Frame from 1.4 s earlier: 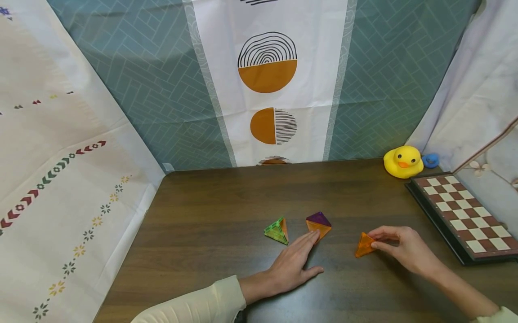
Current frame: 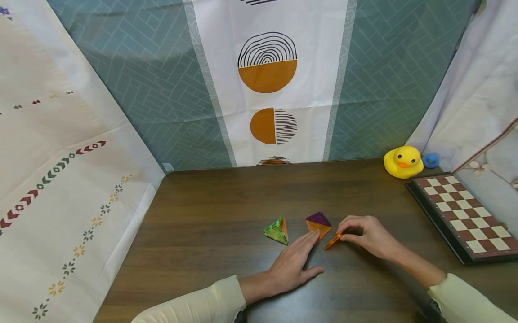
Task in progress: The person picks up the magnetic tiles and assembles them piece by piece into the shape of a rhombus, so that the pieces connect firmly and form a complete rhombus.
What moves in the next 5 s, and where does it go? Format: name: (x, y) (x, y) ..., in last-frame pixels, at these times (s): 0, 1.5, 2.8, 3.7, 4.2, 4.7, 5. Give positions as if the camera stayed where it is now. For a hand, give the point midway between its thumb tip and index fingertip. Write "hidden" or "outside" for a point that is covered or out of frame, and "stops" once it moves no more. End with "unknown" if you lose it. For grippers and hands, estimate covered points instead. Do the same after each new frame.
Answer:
orange triangular magnetic tile: (333, 241) (324, 234) stops
right hand: (337, 238) (329, 222) (318, 225) (318, 225) (319, 224) stops

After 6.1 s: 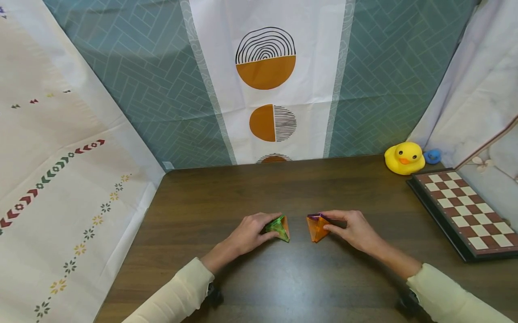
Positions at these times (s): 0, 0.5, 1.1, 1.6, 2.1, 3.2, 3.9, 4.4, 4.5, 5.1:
green magnetic tile pyramid: (278, 227) (287, 228) stops
orange triangular magnetic tile: (320, 230) (314, 230) (309, 230) (309, 230) (310, 229) (310, 230) (308, 231) stops
orange triangular magnetic tile: (312, 227) (307, 227) (302, 227) (302, 227) (302, 227) (302, 227) (301, 227) (301, 228) (301, 228) hidden
left hand: (278, 226) (288, 226) stops
right hand: (321, 223) (315, 224) (311, 224) (309, 225) (307, 226) (304, 228) (310, 226) stops

